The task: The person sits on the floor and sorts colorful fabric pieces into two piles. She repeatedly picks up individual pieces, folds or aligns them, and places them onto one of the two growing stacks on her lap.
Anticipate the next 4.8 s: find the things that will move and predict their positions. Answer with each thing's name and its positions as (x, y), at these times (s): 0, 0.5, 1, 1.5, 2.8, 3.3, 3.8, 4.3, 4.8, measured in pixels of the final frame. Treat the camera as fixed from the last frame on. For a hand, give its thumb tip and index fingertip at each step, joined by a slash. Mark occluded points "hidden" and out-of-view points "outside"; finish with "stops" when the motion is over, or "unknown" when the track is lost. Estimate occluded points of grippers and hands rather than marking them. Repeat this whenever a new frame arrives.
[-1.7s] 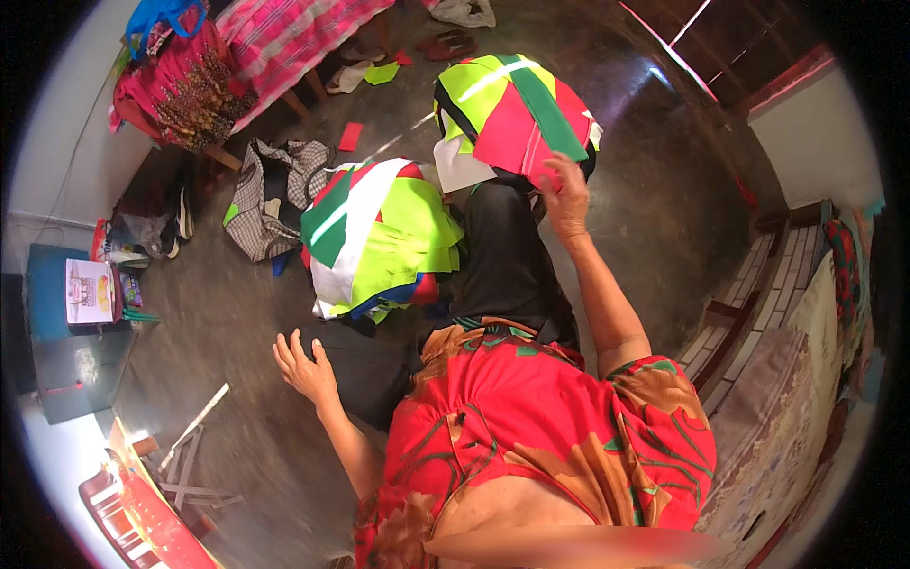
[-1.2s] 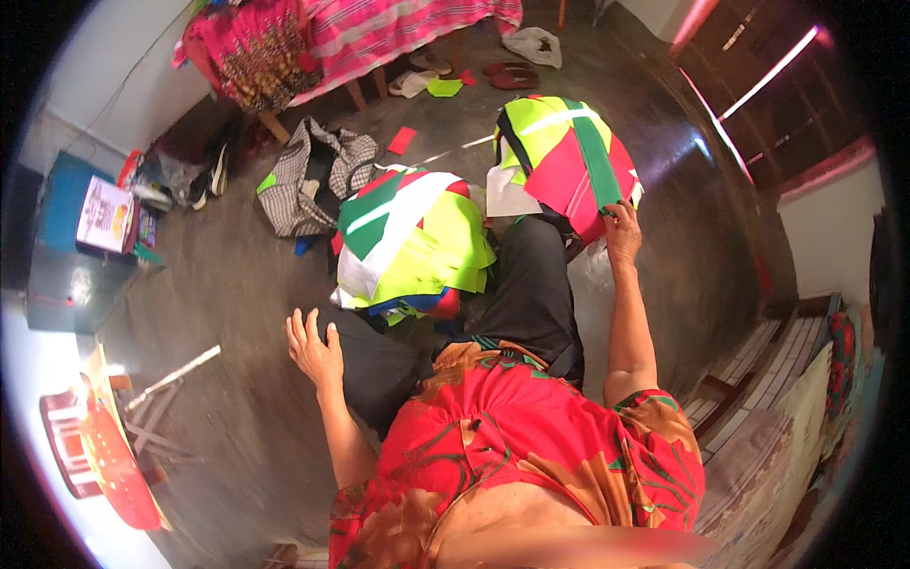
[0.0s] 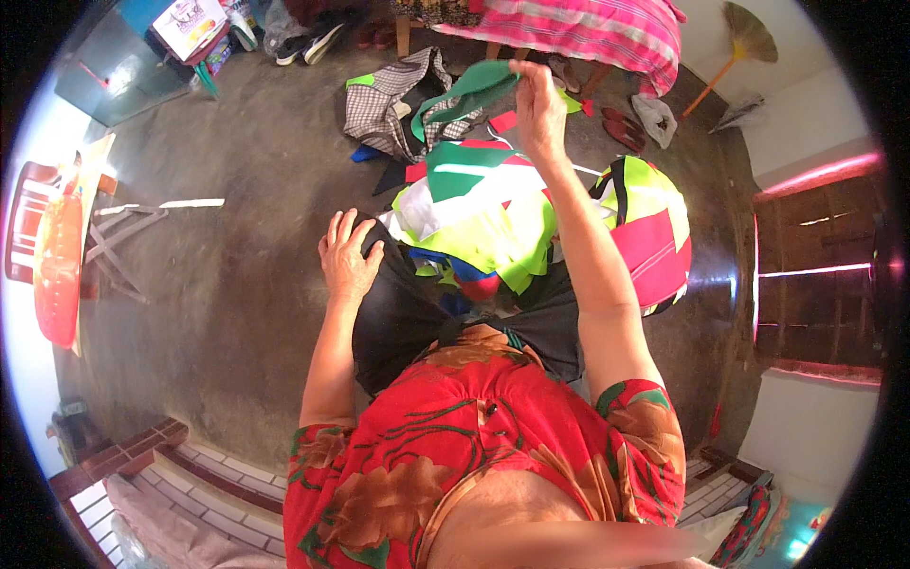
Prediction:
dark green fabric strip: (471, 87) (489, 155) (508, 158) (497, 153) stops
neon yellow fabric piece: (648, 189) (648, 189) (648, 189) (648, 189) (660, 202) (658, 204) (542, 183) (511, 193) (515, 201)
right hand: (520, 83)/(519, 70) (548, 161)/(546, 155) (564, 187)/(561, 181) (567, 246)/(567, 241) (671, 246)/(672, 248) (669, 221)/(671, 217) (578, 162)/(575, 162) (501, 218)/(504, 215) (479, 249)/(481, 242)

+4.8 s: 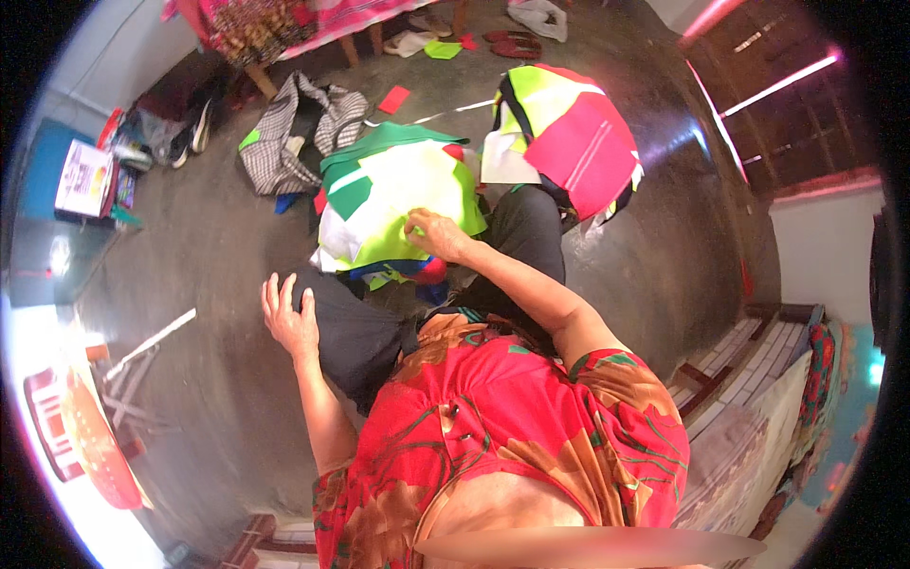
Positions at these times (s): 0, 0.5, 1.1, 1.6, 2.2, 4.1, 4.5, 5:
pinkish-red fabric panel: (584, 152) (584, 152) (599, 133) (473, 125) (433, 163) (432, 171) stops
small neon yellow fabric piece: (543, 97) (543, 97) (543, 97) (543, 97) (543, 97) (543, 97) (534, 93) (488, 133)
right hand: (411, 239)/(409, 231) (551, 187)/(560, 162) (602, 160)/(599, 161) (519, 87)/(505, 83) (484, 179)/(470, 176) (539, 126)/(536, 106) (536, 120)/(535, 114) (523, 114)/(519, 113)

